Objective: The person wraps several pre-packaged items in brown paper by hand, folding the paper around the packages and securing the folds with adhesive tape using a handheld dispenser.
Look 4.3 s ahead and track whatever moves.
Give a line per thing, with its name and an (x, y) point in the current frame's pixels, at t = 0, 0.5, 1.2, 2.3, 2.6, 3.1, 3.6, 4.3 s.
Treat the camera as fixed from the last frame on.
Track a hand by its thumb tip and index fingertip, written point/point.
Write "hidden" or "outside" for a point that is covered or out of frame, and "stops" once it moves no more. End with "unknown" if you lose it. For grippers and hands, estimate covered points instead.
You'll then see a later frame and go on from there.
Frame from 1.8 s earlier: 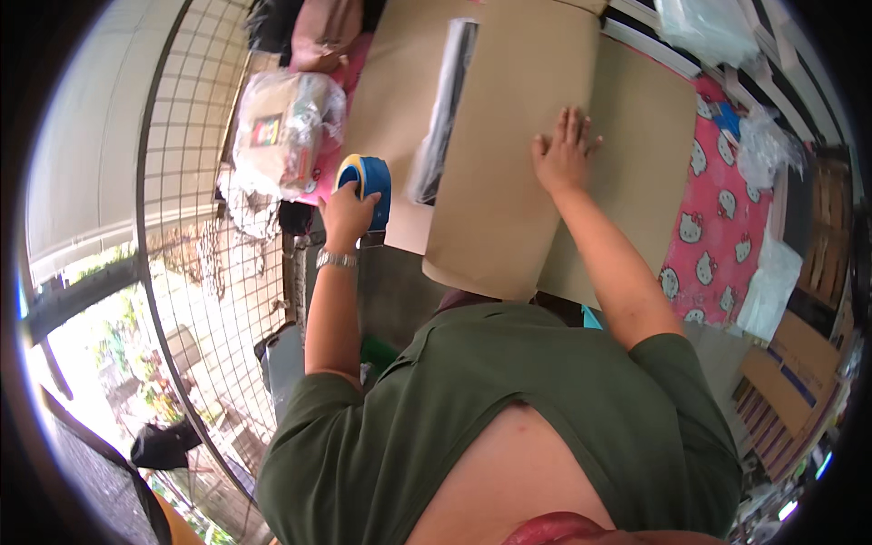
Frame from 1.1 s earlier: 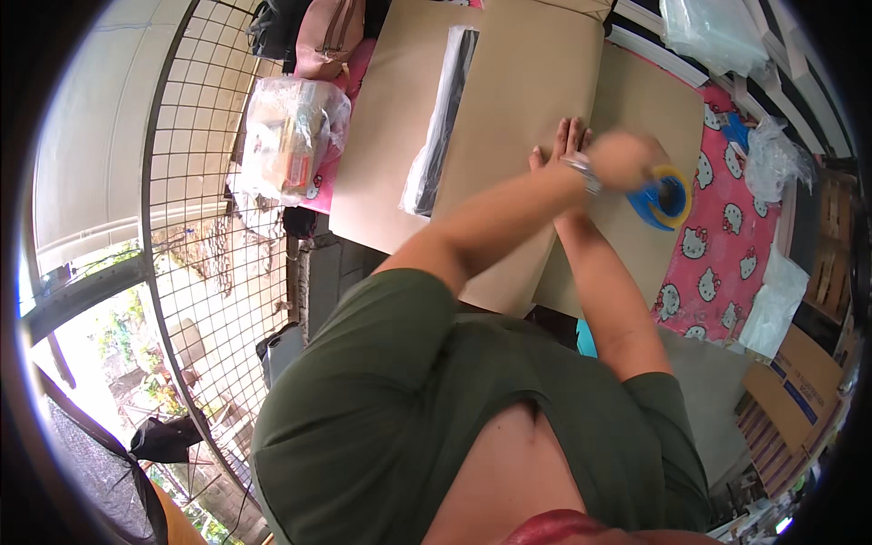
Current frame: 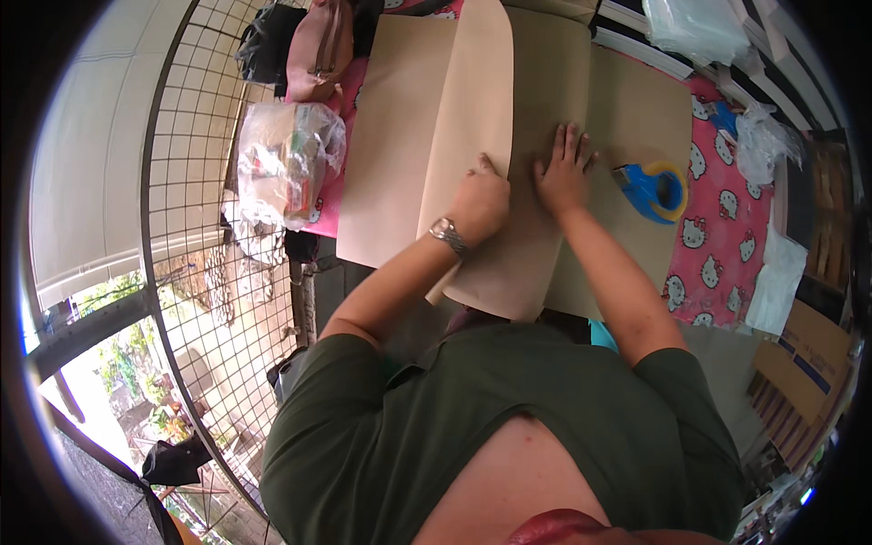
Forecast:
brown paper-wrapped package: (507, 157) (505, 168) (497, 162) (514, 201) (512, 205) (519, 207) (512, 206) (509, 218)
left hand: (490, 197)/(483, 179) (435, 192)/(437, 185) (510, 216)/(502, 205) (440, 199)/(405, 183) (443, 198)/(414, 180) (514, 191)/(462, 176) (521, 204)/(478, 189) (528, 199)/(486, 184)
right hand: (538, 159)/(564, 127) (544, 163)/(568, 130) (529, 164)/(545, 129) (538, 157)/(538, 124) (524, 173)/(516, 134) (506, 186)/(487, 138) (587, 247)/(587, 232) (597, 253)/(596, 228)

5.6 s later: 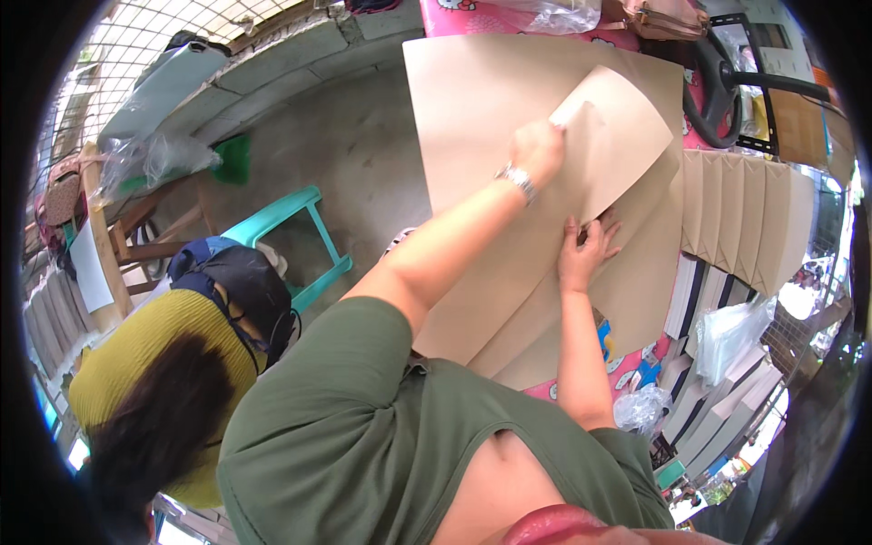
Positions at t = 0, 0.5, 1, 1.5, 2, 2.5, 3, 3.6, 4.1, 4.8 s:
brown paper-wrapped package: (556, 218) (538, 229) (549, 228) (527, 247) (541, 232) (537, 222) (531, 230) (531, 243) (535, 241) (525, 236)
left hand: (563, 128)/(551, 140) (489, 224)/(481, 199) (530, 177)/(531, 147) (510, 219)/(493, 198) (525, 206)/(510, 180) (516, 200)/(488, 171) (507, 192)/(490, 186) (521, 209)/(488, 169) (558, 259)/(524, 202) (546, 267)/(531, 223)
right hand: (569, 219)/(578, 234) (575, 216)/(581, 229) (621, 263)/(624, 255) (596, 257)/(580, 246) (599, 246)/(590, 237) (597, 251)/(588, 243) (578, 248)/(581, 238) (539, 262)/(586, 219) (544, 216)/(558, 181) (604, 210)/(594, 212)

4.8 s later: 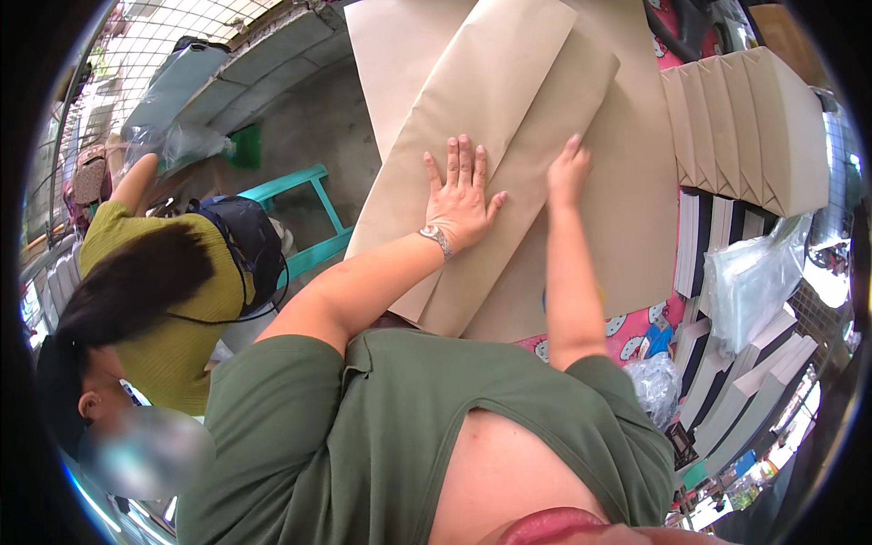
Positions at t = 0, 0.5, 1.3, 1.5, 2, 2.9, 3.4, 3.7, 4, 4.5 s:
blue tape dispenser with clear tape roll: (561, 298) (561, 298) (561, 298) (569, 290) (526, 94) (435, 243) (539, 117) (526, 114) (519, 130) (506, 113)
left hand: (503, 192)/(477, 145) (503, 195)/(481, 139) (479, 135)/(531, 75) (485, 141)/(542, 78) (489, 137)/(544, 72) stops
right hand: (572, 136)/(567, 145) (497, 150)/(515, 121) (543, 222)/(572, 205) (547, 298)/(593, 287) (561, 92)/(590, 82) (470, 226)/(496, 215) (562, 86)/(576, 88) (554, 85)/(555, 100) (551, 106)/(577, 93) (515, 148)/(562, 114)

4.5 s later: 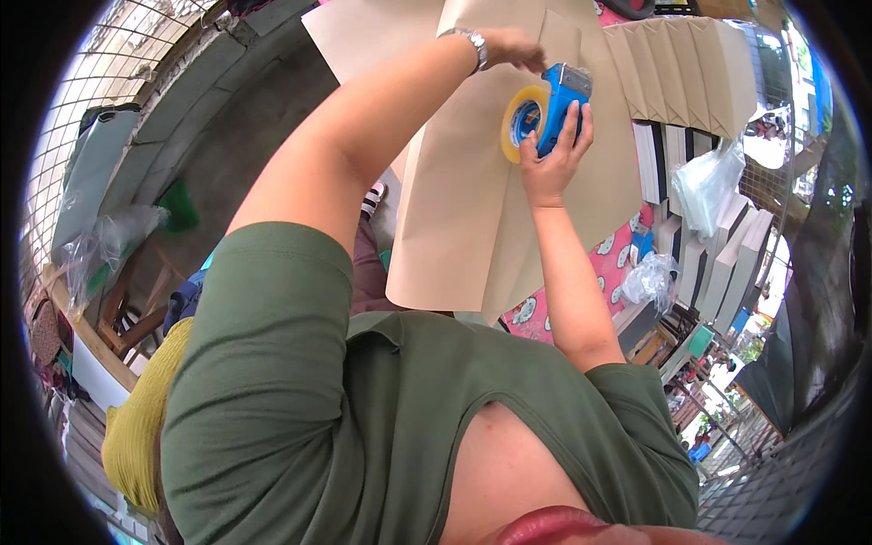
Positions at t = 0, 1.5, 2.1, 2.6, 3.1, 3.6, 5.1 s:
blue tape dispenser with clear tape roll: (548, 114) (546, 101) (534, 89) (544, 95) (538, 127) (538, 130) (546, 116)
left hand: (551, 78)/(539, 63) (564, 55)/(557, 61) outside (519, 43)/(516, 31) (526, 40)/(521, 26) (449, 136)/(441, 93) (505, 160)/(500, 97)
right hand: (533, 134)/(577, 103) (532, 120)/(566, 82) (534, 83)/(555, 52) (541, 69)/(543, 54) (536, 102)/(545, 80) (537, 171)/(556, 152) (542, 84)/(539, 86)

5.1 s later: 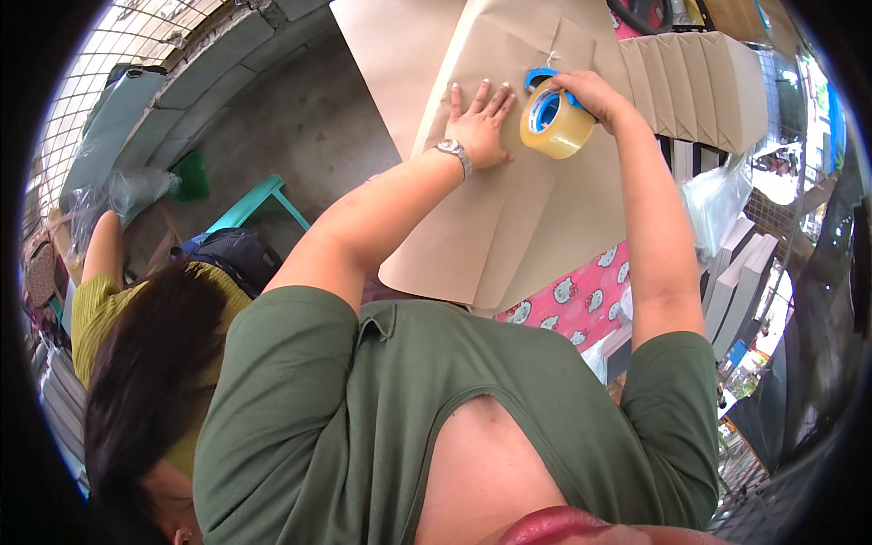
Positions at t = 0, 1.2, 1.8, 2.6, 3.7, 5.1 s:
blue tape dispenser with clear tape roll: (555, 116) (545, 154) (493, 293) (558, 101) (590, 265) (590, 265)
brown paper-wrapped package: (493, 150) (492, 143) (492, 143) (492, 143) (482, 156) (507, 120)
left hand: (511, 157)/(511, 95) (500, 149)/(520, 77) (493, 134)/(515, 71) (464, 161)/(465, 115) (437, 121)/(422, 121) (420, 223)/(422, 173)
right hand: (552, 83)/(550, 87) (544, 123)/(541, 115) (487, 269)/(492, 250) (543, 114)/(576, 86) (553, 188)/(556, 188) (470, 268)/(465, 254)

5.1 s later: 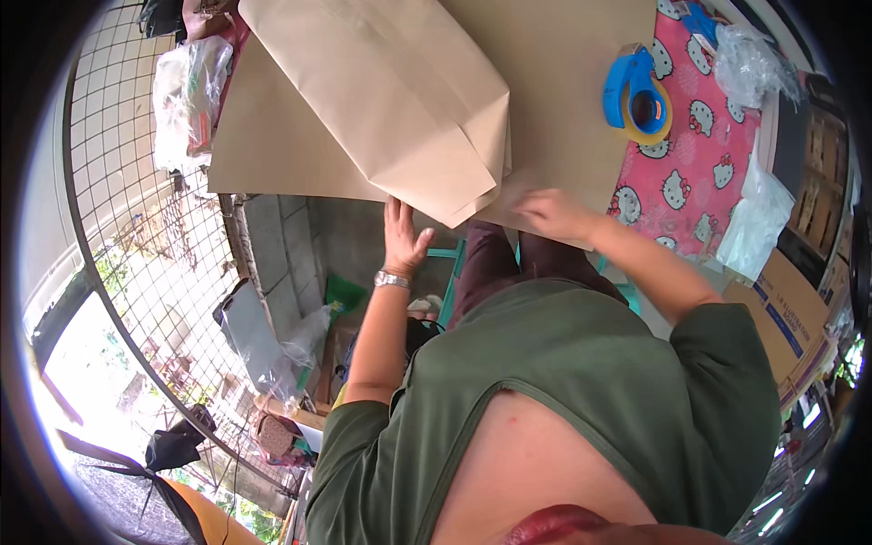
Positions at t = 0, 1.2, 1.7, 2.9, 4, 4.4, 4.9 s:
brown paper-wrapped package: (395, 89) (415, 103) (420, 89) (412, 90) (414, 93) (417, 92) (403, 88)
left hand: (437, 228)/(410, 187) (481, 239)/(475, 223) (397, 145)/(409, 141) (402, 163)/(374, 140) (419, 144)/(418, 101) (425, 150)/(421, 103) (429, 146)/(419, 140)
right hand: (528, 212)/(514, 203) (523, 188)/(518, 167) (482, 105)/(479, 103) (408, 145)/(369, 122) (505, 85)/(461, 57) (480, 165)/(491, 167) (439, 115)/(438, 129)

